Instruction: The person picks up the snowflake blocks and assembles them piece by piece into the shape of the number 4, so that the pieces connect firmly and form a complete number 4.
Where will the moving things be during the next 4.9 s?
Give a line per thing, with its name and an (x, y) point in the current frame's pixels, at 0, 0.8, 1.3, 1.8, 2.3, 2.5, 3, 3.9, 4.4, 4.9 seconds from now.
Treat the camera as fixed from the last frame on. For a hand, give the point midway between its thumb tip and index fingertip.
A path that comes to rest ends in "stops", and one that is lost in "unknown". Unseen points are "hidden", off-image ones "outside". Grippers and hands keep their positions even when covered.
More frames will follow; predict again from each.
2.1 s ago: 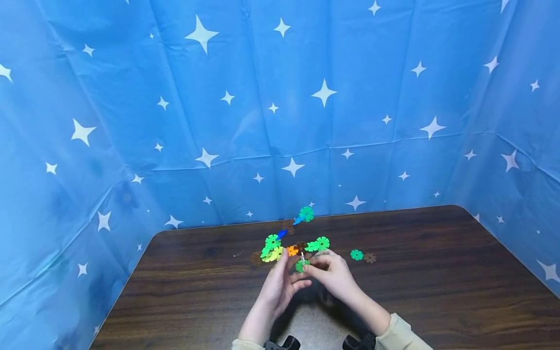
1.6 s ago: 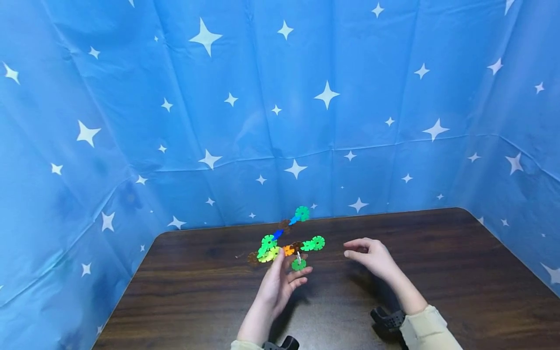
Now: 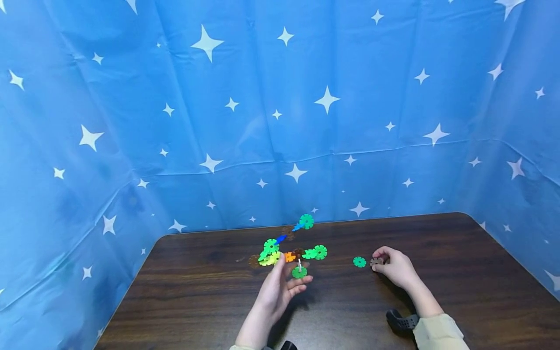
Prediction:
brown snowflake block: (374, 262) (339, 234) (311, 238) (304, 242) (302, 243) (302, 244) (302, 246) (303, 248) stops
right hand: (361, 256) (329, 228) (303, 229) (296, 231) (295, 232) (295, 233) (295, 235) (296, 243) (296, 249) (297, 249)

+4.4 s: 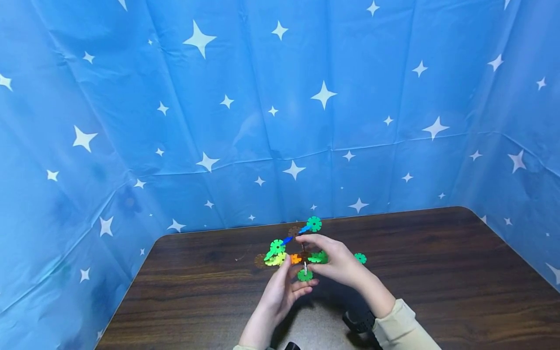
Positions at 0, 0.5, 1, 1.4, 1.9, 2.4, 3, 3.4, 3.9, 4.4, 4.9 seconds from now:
green snowflake block: (360, 259) (360, 259) (360, 259) (360, 259) (360, 259) (360, 259) (360, 259) (360, 259) (360, 259) (359, 258) (348, 242)
right hand: (295, 247) (295, 247) (296, 248) (296, 249) (296, 248) (295, 248) (318, 237) (335, 241) (345, 249) (346, 252) (337, 234)

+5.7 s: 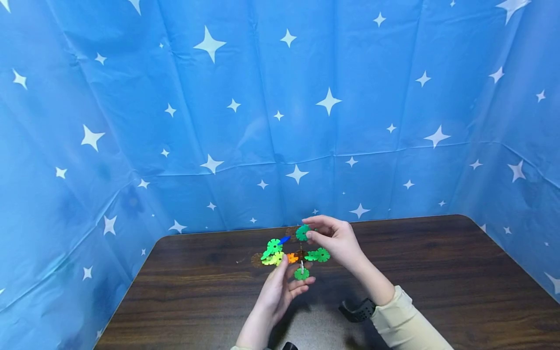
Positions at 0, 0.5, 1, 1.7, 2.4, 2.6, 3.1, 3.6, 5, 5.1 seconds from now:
left hand: (288, 251) (288, 250) (283, 248) (286, 249) (287, 249) (286, 249) (285, 249) (287, 250) (262, 250) (260, 248)
right hand: (298, 224) (294, 227) (290, 238) (291, 238) (292, 238) (292, 237) (292, 252) (290, 251) (296, 252) (296, 252)

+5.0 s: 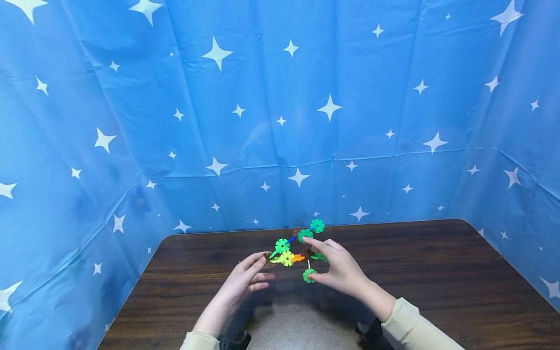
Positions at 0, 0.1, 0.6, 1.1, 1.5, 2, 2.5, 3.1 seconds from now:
brown snowflake block: (307, 250) (308, 250) (312, 248) (309, 246) (306, 249) (305, 253) (305, 259) (305, 261)
green snowflake block: (305, 236) (306, 236) (309, 234) (307, 233) (305, 237) (304, 243) (303, 250) (304, 252)
left hand: (264, 250) (262, 248) (267, 251) (264, 250) (265, 252) (266, 257) (266, 262) (267, 263)

